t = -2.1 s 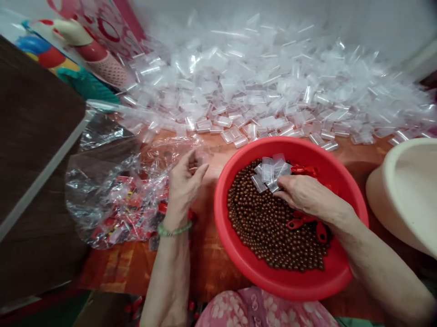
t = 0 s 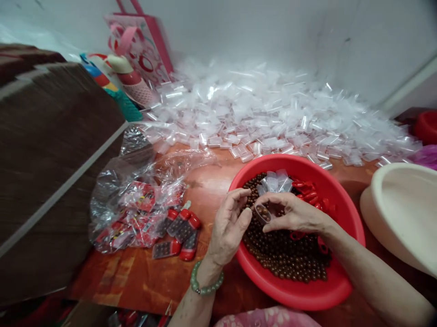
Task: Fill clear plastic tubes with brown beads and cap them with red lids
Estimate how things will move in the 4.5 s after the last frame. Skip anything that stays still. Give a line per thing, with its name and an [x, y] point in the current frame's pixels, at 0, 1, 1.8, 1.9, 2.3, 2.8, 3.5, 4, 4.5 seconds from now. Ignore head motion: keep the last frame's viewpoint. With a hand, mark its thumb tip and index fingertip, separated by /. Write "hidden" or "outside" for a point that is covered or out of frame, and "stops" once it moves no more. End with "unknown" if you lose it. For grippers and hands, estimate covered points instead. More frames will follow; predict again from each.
clear plastic tube: [264, 213] [266, 210] [263, 210] [269, 215] [270, 213] [263, 212] [256, 203] stops
red lid: hidden hidden hidden hidden hidden [282, 198] [274, 194] [269, 182] [257, 191]
left hand: [248, 210]/[251, 194] [268, 218]/[267, 190] [265, 222]/[276, 200] [265, 223]/[274, 199] [268, 223]/[277, 201] [269, 219]/[271, 209] [265, 208]/[270, 207] [263, 209]/[273, 208] [265, 207]/[269, 210]
right hand: [262, 231]/[255, 211] [266, 217]/[255, 214] [312, 212]/[304, 205] [311, 223]/[301, 214] [300, 233]/[301, 237] [286, 203]/[279, 195] [267, 196]/[263, 197] [266, 181]/[262, 179] [261, 189]/[249, 183]

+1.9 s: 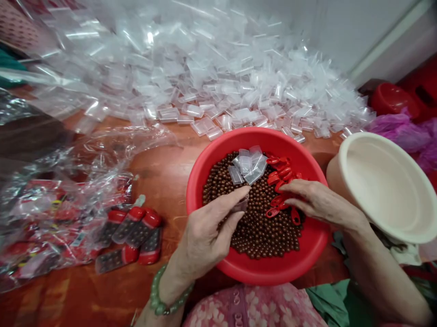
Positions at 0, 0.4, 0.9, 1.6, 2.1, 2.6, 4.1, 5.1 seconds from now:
clear plastic tube: [240, 203] [238, 201] [228, 202] [213, 194] [218, 195] [220, 193] [214, 193] [227, 170]
red lid: hidden hidden [251, 182] [237, 179] [228, 164] [212, 178] [214, 177] [231, 152]
left hand: [235, 212]/[244, 185] [239, 212]/[247, 186] [239, 209]/[242, 195] [231, 200]/[240, 195] [230, 200]/[244, 195] [232, 196]/[240, 197] [225, 190]/[241, 185] [201, 179]/[217, 163]
right hand: [285, 200]/[275, 193] [274, 212]/[276, 215] [259, 187]/[250, 179] [234, 183]/[230, 183] [231, 164]/[227, 160] [225, 175]/[209, 168] [219, 205]/[212, 170] [224, 185]/[224, 144]

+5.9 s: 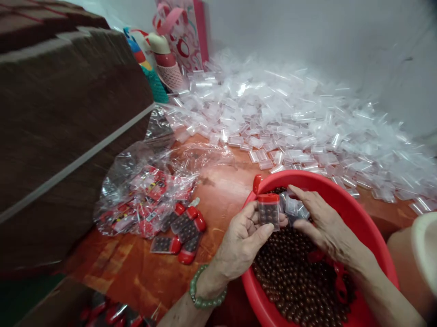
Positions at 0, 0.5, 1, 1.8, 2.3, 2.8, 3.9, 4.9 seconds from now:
clear plastic tube: [268, 214] [268, 242] [271, 234] [277, 233] [169, 203] [206, 196] stops
red lid: [268, 198] [274, 228] [273, 219] [280, 220] [177, 194] [217, 196] stops
clear plastic tube: hidden hidden hidden hidden [291, 205] [279, 205] hidden [289, 226]
left hand: [276, 225]/[278, 209] [273, 248]/[278, 239] [282, 237]/[284, 230] [283, 237]/[285, 223] [186, 197]/[183, 183] [265, 211]/[275, 204] [265, 207]/[276, 205] [295, 235]/[295, 206]
right hand: [288, 224]/[288, 189] [271, 280]/[281, 201] [267, 250]/[271, 206] [271, 241]/[270, 207] [290, 212]/[287, 200] [287, 216]/[272, 206] [265, 235]/[264, 231] [290, 247]/[280, 226]

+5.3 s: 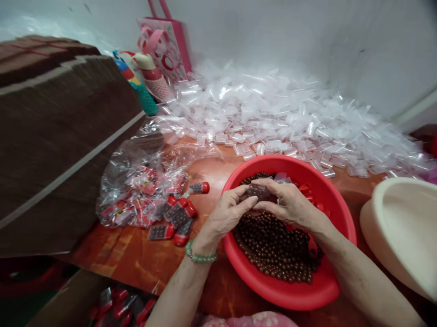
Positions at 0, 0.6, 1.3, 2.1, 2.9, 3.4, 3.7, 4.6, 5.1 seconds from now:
clear plastic tube: [257, 193] [250, 189] [252, 195] [253, 198] [248, 192] [251, 195] [250, 195] [248, 192] [255, 189]
red lid: hidden [290, 220] [272, 183] [270, 171] [259, 185] [263, 177] [253, 183] [251, 182] [257, 175]
left hand: [262, 199]/[265, 189] [246, 185]/[256, 186] [259, 197]/[265, 196] [261, 201]/[264, 202] [255, 194]/[260, 195] [256, 197]/[263, 197] [256, 197]/[265, 190] [254, 195]/[257, 196] [264, 209]/[252, 173]
right hand: [257, 205]/[249, 185] [301, 220]/[292, 223] [268, 190]/[267, 183] [270, 164]/[270, 155] [268, 187]/[259, 170] [265, 182]/[255, 167] [259, 189]/[244, 176] [249, 200]/[243, 173] [251, 194]/[252, 163]

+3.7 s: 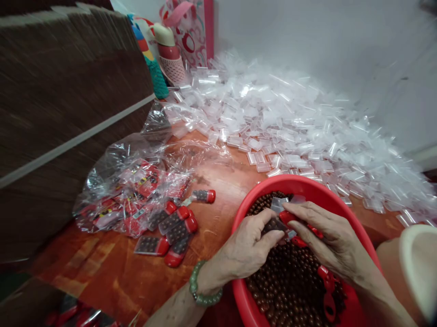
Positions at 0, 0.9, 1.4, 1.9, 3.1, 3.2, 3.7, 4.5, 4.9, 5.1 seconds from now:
clear plastic tube: [274, 227] [275, 225] [284, 223] [278, 217] [280, 221] [281, 222] [279, 225] [274, 225] [270, 223] [226, 208]
red lid: [287, 218] [282, 212] [290, 205] [280, 204] [283, 206] [284, 206] [279, 206] [275, 205] [270, 205] [225, 190]
left hand: [285, 233]/[294, 224] [284, 231]/[285, 231] [299, 257]/[278, 196] [278, 221]/[267, 193] [282, 229]/[291, 206] [282, 229]/[291, 209] [285, 229]/[291, 212] [287, 231]/[279, 216] [279, 233]/[265, 195] [237, 213]/[223, 181]
right hand: [290, 225]/[278, 207] [272, 233]/[272, 199] [274, 224]/[285, 188] [277, 212]/[288, 183] [273, 229]/[278, 196] [273, 230]/[278, 198] [266, 246]/[277, 196] [294, 226]/[293, 215] [295, 223]/[293, 220] [304, 226]/[293, 221]

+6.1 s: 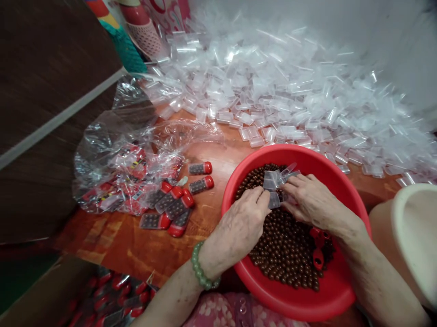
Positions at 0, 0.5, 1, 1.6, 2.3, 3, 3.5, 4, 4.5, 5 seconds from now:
clear plastic tube: [272, 200] [271, 204] [270, 212] [256, 216] [264, 209] [258, 207] [254, 205] [268, 195] [259, 196] [261, 198]
left hand: [269, 210]/[277, 201] [270, 214]/[268, 180] [252, 185]/[258, 167] [244, 181]/[254, 168] [250, 185]/[262, 174] [255, 186]/[264, 174] [246, 184]/[258, 172] [269, 210]/[274, 173] [267, 203]/[270, 180] [270, 204]/[278, 192]
right hand: [283, 202]/[281, 194] [272, 216]/[260, 202] [276, 217]/[270, 217] [253, 230]/[245, 214] [265, 218]/[256, 207] [261, 220]/[255, 211] [252, 213]/[246, 199] [268, 203]/[262, 185] [266, 204]/[261, 198] [269, 206]/[266, 203]

